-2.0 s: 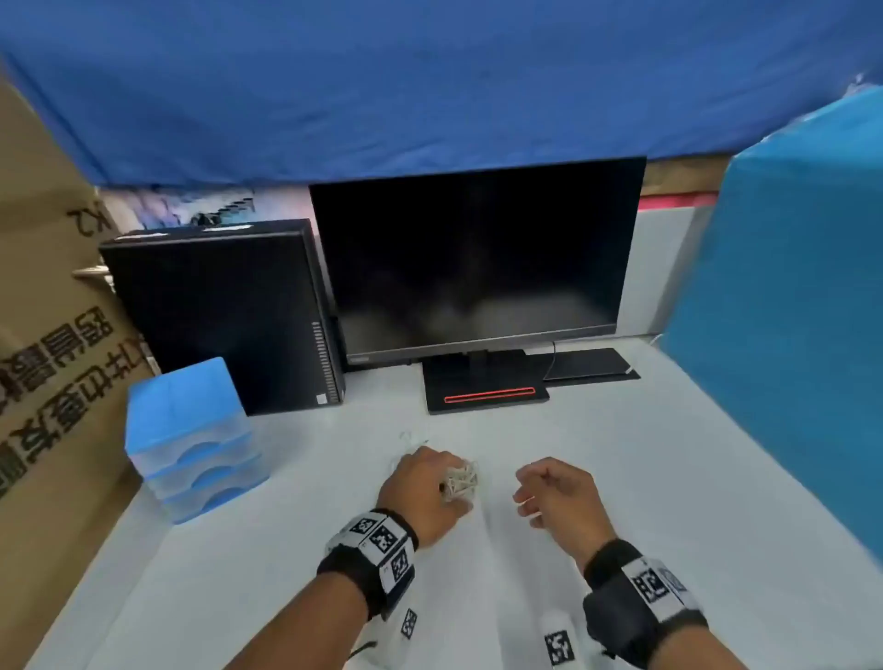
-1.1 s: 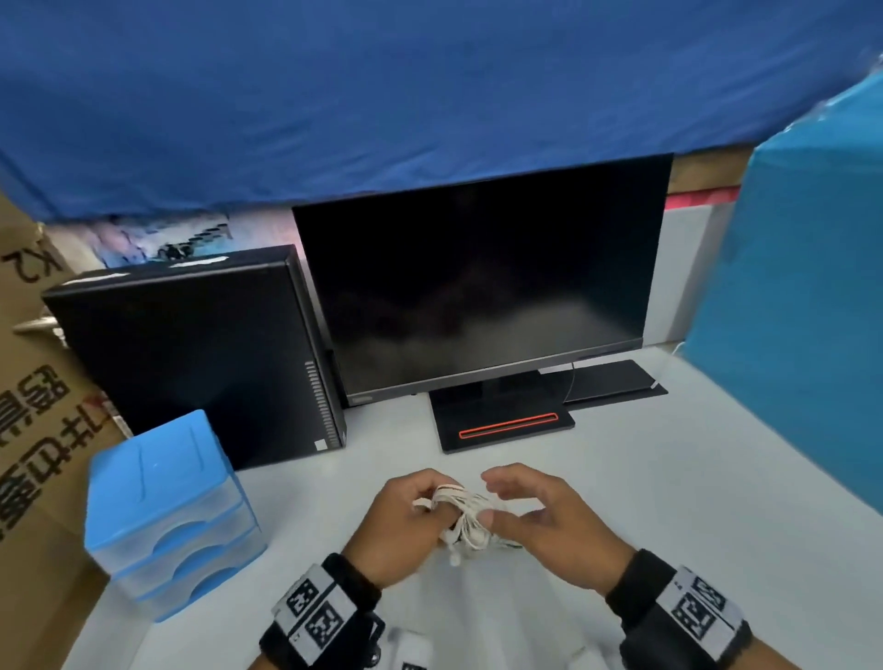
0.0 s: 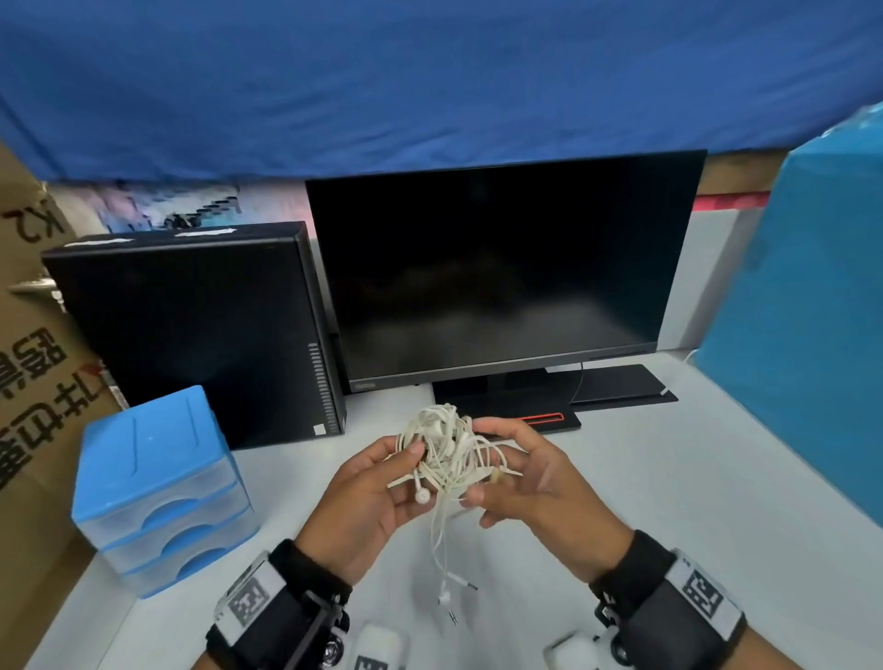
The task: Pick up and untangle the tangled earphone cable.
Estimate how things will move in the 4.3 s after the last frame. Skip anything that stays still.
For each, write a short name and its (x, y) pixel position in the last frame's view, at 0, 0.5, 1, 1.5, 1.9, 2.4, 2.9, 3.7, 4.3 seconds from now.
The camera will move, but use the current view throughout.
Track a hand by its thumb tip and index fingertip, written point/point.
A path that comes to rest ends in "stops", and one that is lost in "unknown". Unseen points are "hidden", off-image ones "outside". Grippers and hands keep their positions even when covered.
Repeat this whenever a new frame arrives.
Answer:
tangled white earphones: (447, 453) (430, 480) (416, 470) (444, 463) (452, 456) (446, 466) (445, 491) (444, 493) (453, 491)
left hand: (427, 450)/(436, 447) (430, 456)/(443, 456) (410, 435)/(437, 447) (434, 466)/(453, 444) (437, 466)/(444, 451) (437, 496)/(434, 438) (422, 483)/(443, 442) (445, 480)/(446, 440) (422, 462)/(433, 450)
right hand: (466, 496)/(468, 432) (468, 481)/(470, 454) (464, 492)/(462, 476) (467, 466)/(471, 479) (484, 454)/(481, 474) (483, 485)/(470, 455) (470, 482)/(470, 454) (449, 504)/(456, 465) (477, 471)/(470, 466)

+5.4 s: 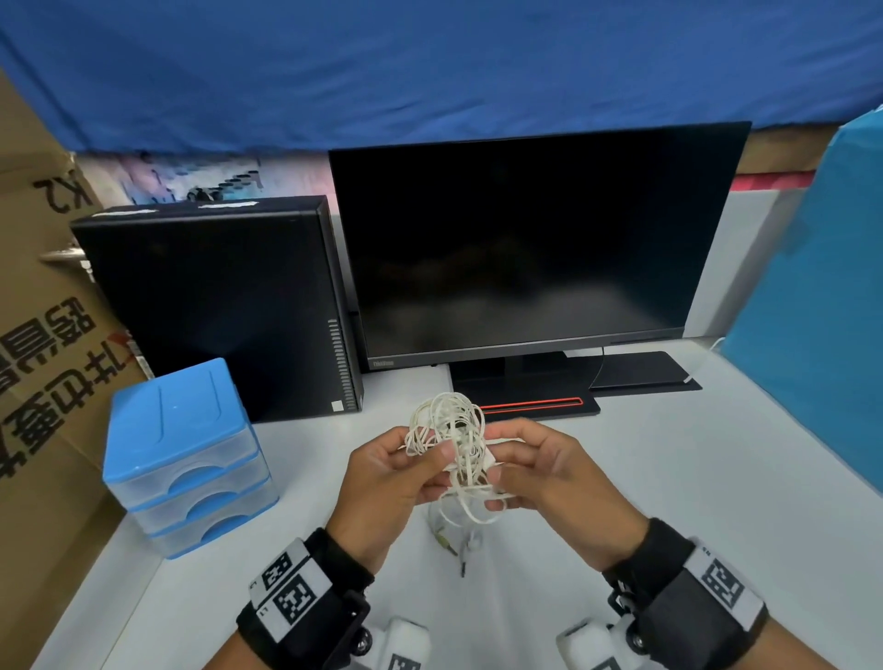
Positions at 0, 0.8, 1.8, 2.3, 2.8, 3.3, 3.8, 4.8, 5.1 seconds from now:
tangled white earphones: (454, 441) (453, 462) (463, 437) (463, 451) (464, 462) (470, 452) (472, 472) (495, 437) (507, 424)
left hand: (450, 449)/(446, 439) (451, 471)/(461, 446) (437, 428)/(462, 422) (437, 430)/(467, 421) (436, 433)/(467, 427) (451, 451)/(461, 427) (449, 445)/(472, 438) (465, 474)/(464, 410) (463, 455)/(465, 422)
right hand: (490, 474)/(477, 442) (489, 468)/(476, 421) (500, 445)/(500, 422) (490, 451)/(494, 441) (490, 456)/(497, 440) (502, 431)/(504, 405) (505, 450)/(494, 449) (502, 441)/(506, 431) (516, 425)/(495, 417)

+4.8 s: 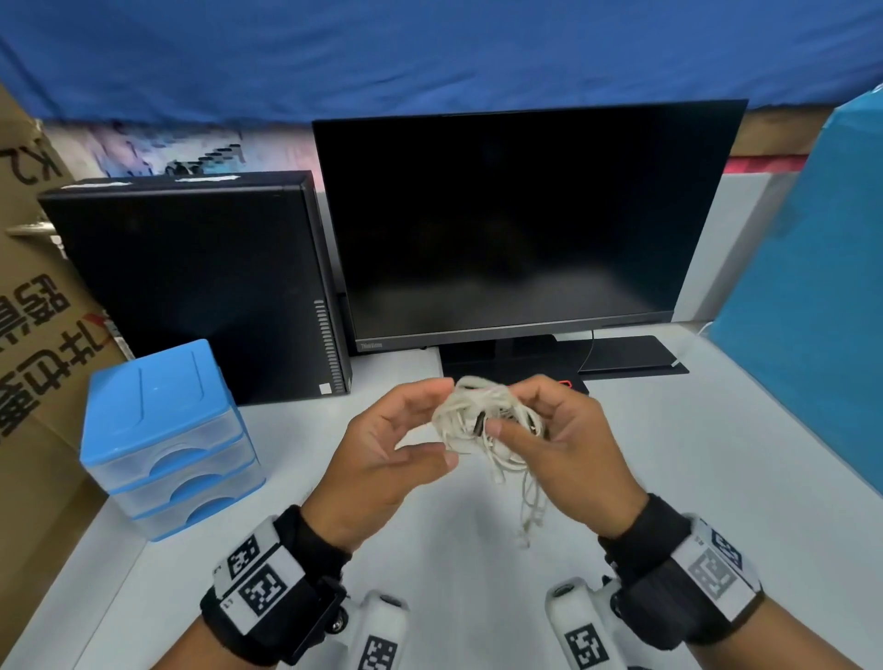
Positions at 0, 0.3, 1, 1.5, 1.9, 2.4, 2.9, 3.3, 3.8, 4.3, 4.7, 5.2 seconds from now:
tangled white earphones: (483, 419) (495, 405) (459, 450) (445, 436) (413, 411) (404, 407) (387, 408) (389, 410) (419, 426) (454, 399) (455, 396) (468, 410)
left hand: (452, 455)/(451, 391) (449, 436)/(453, 403) (446, 426)/(449, 435) (422, 407)/(436, 419) (390, 387)/(403, 392) (376, 384)/(391, 387) (362, 384)/(380, 383) (365, 388)/(383, 388) (404, 405)/(411, 395) (421, 419)/(434, 370) (438, 426)/(420, 352) (451, 439)/(448, 410)
right hand: (489, 423)/(493, 412) (503, 406)/(483, 398) (487, 407)/(453, 466) (498, 412)/(482, 409) (499, 459)/(494, 450) (495, 478)/(481, 460) (493, 461)/(488, 464) (500, 441)/(500, 446) (488, 440)/(475, 433) (489, 428)/(484, 432) (480, 445)/(465, 435) (476, 439)/(497, 434)

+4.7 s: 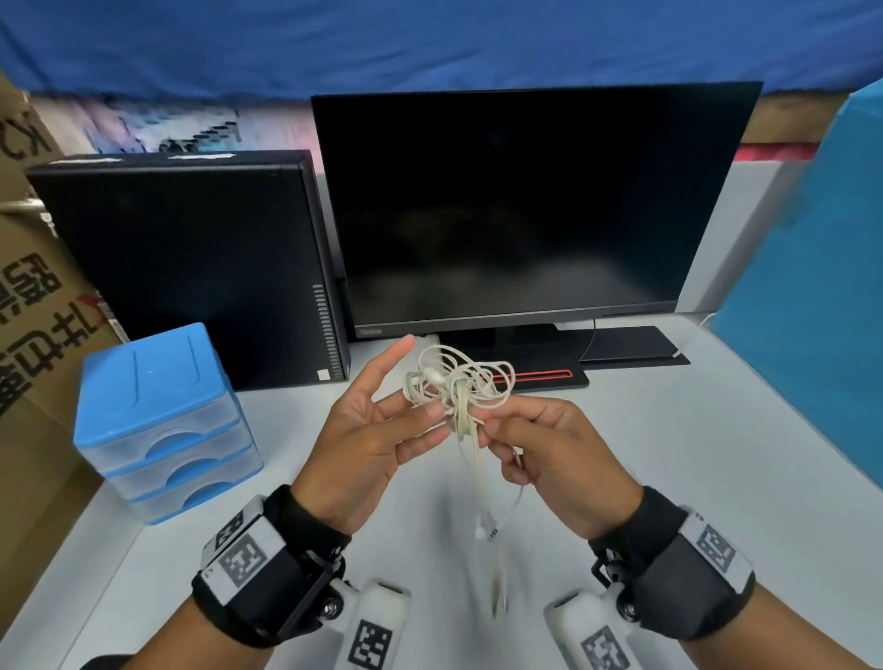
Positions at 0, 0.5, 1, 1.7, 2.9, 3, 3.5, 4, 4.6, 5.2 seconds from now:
tangled white earphones: (457, 383) (469, 397) (469, 402) (448, 442) (384, 387) (380, 378) (406, 378) (422, 438) (454, 456) (454, 433)
left hand: (439, 413)/(421, 338) (452, 426)/(449, 397) (456, 429)/(453, 415) (480, 447)/(452, 442) (370, 390)/(363, 386) (359, 391)/(350, 383) (388, 412)/(370, 391) (425, 435)/(447, 386) (463, 439)/(463, 421) (447, 437)/(463, 428)
right hand: (481, 432)/(466, 422) (476, 427)/(498, 421) (477, 429)/(500, 406) (488, 439)/(497, 441) (551, 401)/(555, 428) (532, 421)/(544, 445) (468, 431)/(452, 441) (448, 460)/(439, 422) (475, 447)/(470, 441) (463, 448)/(473, 404)

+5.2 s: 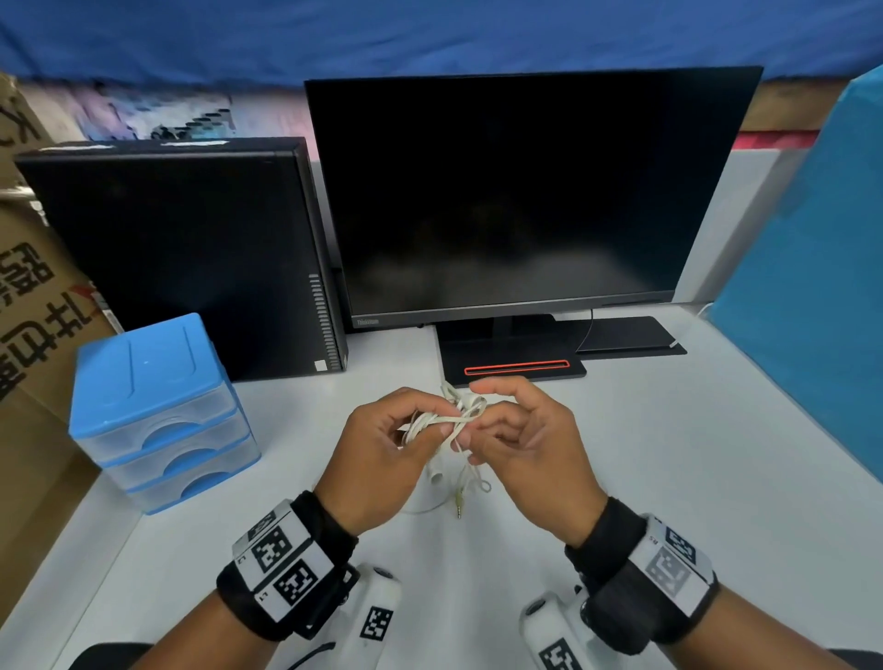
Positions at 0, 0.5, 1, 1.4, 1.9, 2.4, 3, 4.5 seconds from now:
tangled white earphones: (451, 421) (448, 461) (469, 460) (460, 458) (438, 439) (387, 404) (432, 419) (446, 418)
left hand: (444, 425)/(461, 416) (459, 439)/(462, 437) (459, 475)/(457, 459) (444, 463)/(447, 464) (411, 438)/(414, 444) (379, 400)/(364, 391) (412, 396)/(418, 384) (433, 429)/(445, 355)
right hand: (461, 435)/(470, 392) (468, 435)/(460, 431) (510, 414)/(520, 404) (540, 382)/(527, 384) (588, 345)/(566, 366) (581, 384)/(577, 405) (476, 416)/(462, 417) (482, 422)/(457, 422)

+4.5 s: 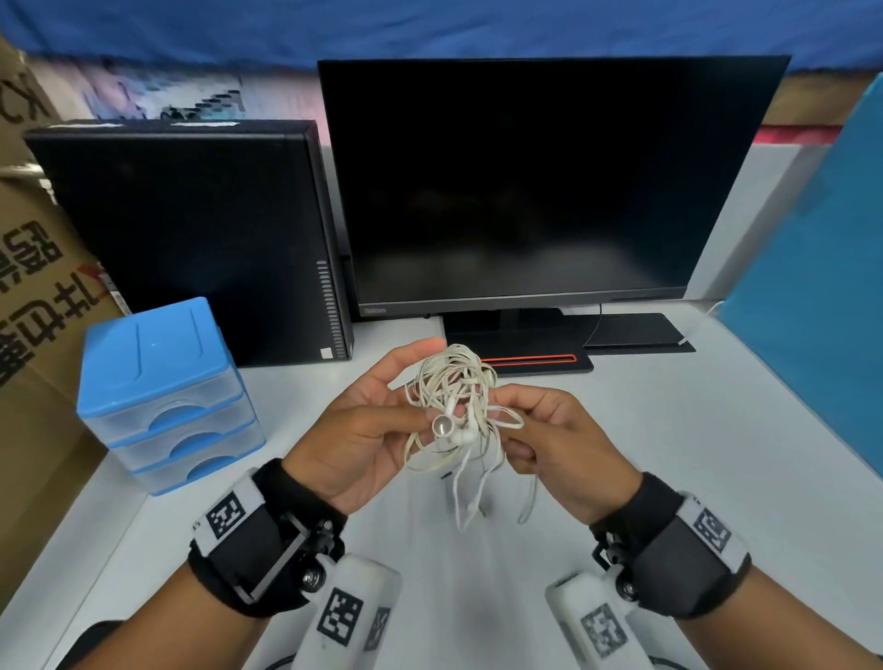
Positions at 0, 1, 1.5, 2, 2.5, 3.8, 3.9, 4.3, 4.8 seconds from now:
tangled white earphones: (454, 407) (452, 393) (455, 397) (487, 431) (491, 441) (474, 453) (475, 452) (478, 457) (466, 463)
left hand: (442, 418)/(455, 344) (455, 423)/(472, 371) (455, 407)/(453, 341) (484, 430)/(477, 395) (479, 432)/(475, 403) (453, 433)/(478, 429) (454, 430)/(479, 428) (456, 436)/(480, 432) (439, 445)/(474, 441)
right hand: (490, 412)/(465, 412) (488, 414)/(486, 409) (509, 392)/(509, 406) (505, 383)/(500, 377) (524, 378)/(504, 378) (536, 404)/(512, 379) (535, 383)/(518, 368) (532, 379)/(527, 386) (568, 344)/(547, 361)

